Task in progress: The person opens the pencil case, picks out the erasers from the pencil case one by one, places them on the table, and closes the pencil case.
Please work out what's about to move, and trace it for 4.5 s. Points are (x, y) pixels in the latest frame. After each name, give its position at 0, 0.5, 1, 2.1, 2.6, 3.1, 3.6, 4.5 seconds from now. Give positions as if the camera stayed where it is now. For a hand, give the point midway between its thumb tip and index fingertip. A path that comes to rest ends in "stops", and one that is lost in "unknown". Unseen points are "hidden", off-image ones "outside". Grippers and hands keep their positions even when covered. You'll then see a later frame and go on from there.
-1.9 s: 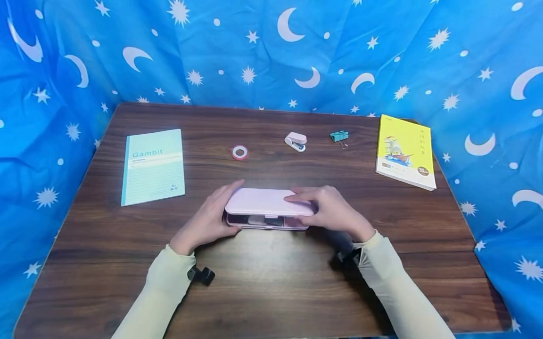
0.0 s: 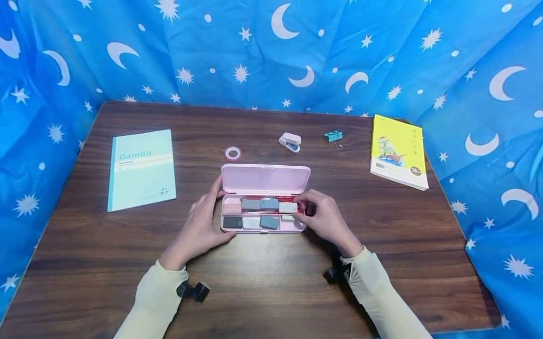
white rectangular eraser: (288, 207) (296, 202) (333, 202) (338, 202) stops
blue-gray eraser: (270, 203) (270, 203) (270, 203) (270, 203) (270, 203) (270, 204) (270, 204) (317, 201)
right hand: (298, 209) (306, 204) (343, 203) (347, 201) (299, 204) (279, 204) (280, 204) (326, 201)

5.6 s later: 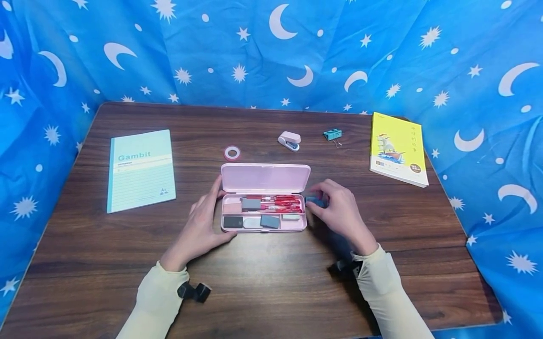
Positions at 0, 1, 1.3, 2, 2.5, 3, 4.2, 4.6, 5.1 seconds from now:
gray eraser: (251, 203) (251, 204) (251, 203) (278, 201) (334, 208) (340, 215) stops
right hand: (311, 198) (263, 204) (263, 204) (289, 203) (344, 210) (351, 216) (255, 208) (245, 207) (244, 208)

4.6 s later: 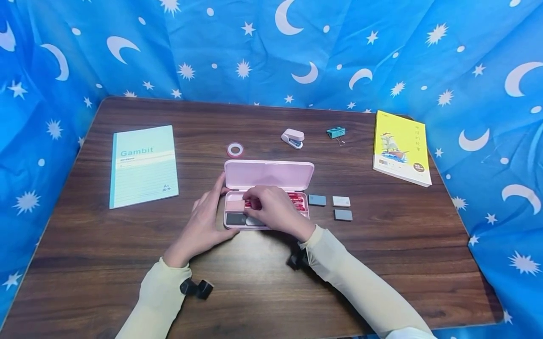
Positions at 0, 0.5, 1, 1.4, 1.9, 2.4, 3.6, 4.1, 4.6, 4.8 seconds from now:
pink eraser: (235, 204) (235, 204) (235, 205) (235, 204) (260, 196) (318, 205) (316, 214) hidden hidden hidden
right hand: (248, 205) (248, 206) (248, 206) (249, 204) (274, 197) (330, 208) (323, 214) (306, 219) stops

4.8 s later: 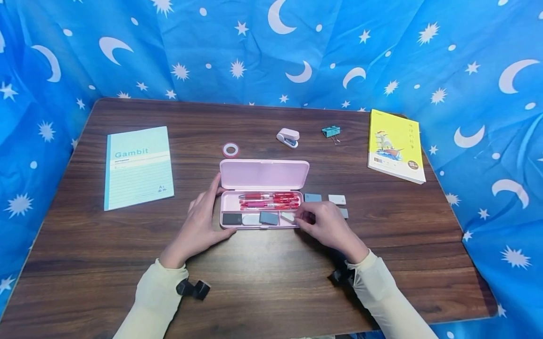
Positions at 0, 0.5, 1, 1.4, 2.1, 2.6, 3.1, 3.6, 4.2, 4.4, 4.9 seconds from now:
small pale green eraser: (288, 217) (287, 217) (286, 218) (287, 218) (294, 216) (341, 220) (341, 226) stops
right hand: (300, 220) (298, 221) (296, 223) (297, 220) (304, 218) (349, 221) (349, 227) (313, 218) (279, 219) stops

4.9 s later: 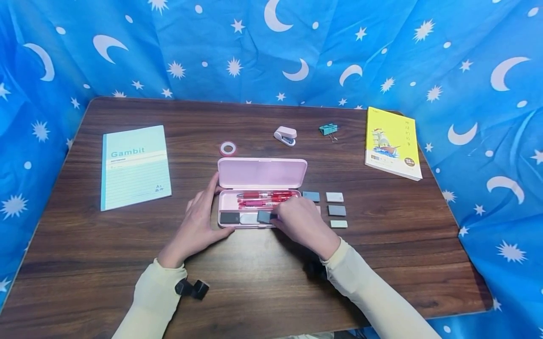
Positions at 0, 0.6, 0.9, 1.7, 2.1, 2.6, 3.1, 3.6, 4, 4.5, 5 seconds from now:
teal-gray eraser: (264, 217) (268, 217) (301, 213) (314, 225) stops
white rounded eraser: (249, 218) (249, 218) (249, 218) (249, 218) (249, 218) (249, 218) (249, 218) (248, 220) (248, 220) (269, 213) (333, 233)
right hand: (277, 220) (283, 214) (313, 212) (325, 221) (318, 214) (267, 217) (262, 218) (261, 217) (261, 219) (284, 210) (344, 229)

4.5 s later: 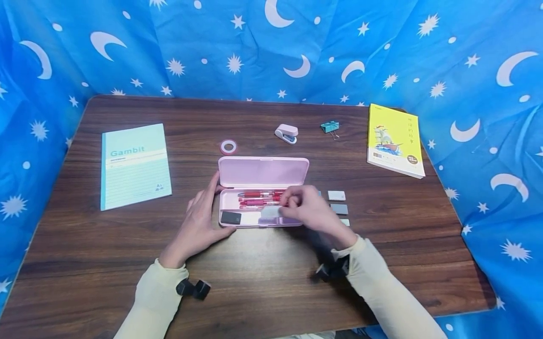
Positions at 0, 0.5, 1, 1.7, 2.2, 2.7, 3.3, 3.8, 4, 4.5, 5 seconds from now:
white rounded eraser: (271, 213) (335, 233) (343, 235) (341, 236) (341, 236) (341, 236) (341, 236) hidden hidden hidden hidden
black eraser: (231, 218) (231, 218) (231, 218) (231, 218) (231, 218) (230, 216) (228, 215) (290, 219) (314, 234) (316, 237) (317, 237)
right hand: (285, 210) (347, 228) (355, 233) (336, 221) (254, 219) (246, 217) (240, 213) (301, 220) (326, 232) (329, 237) (322, 197)

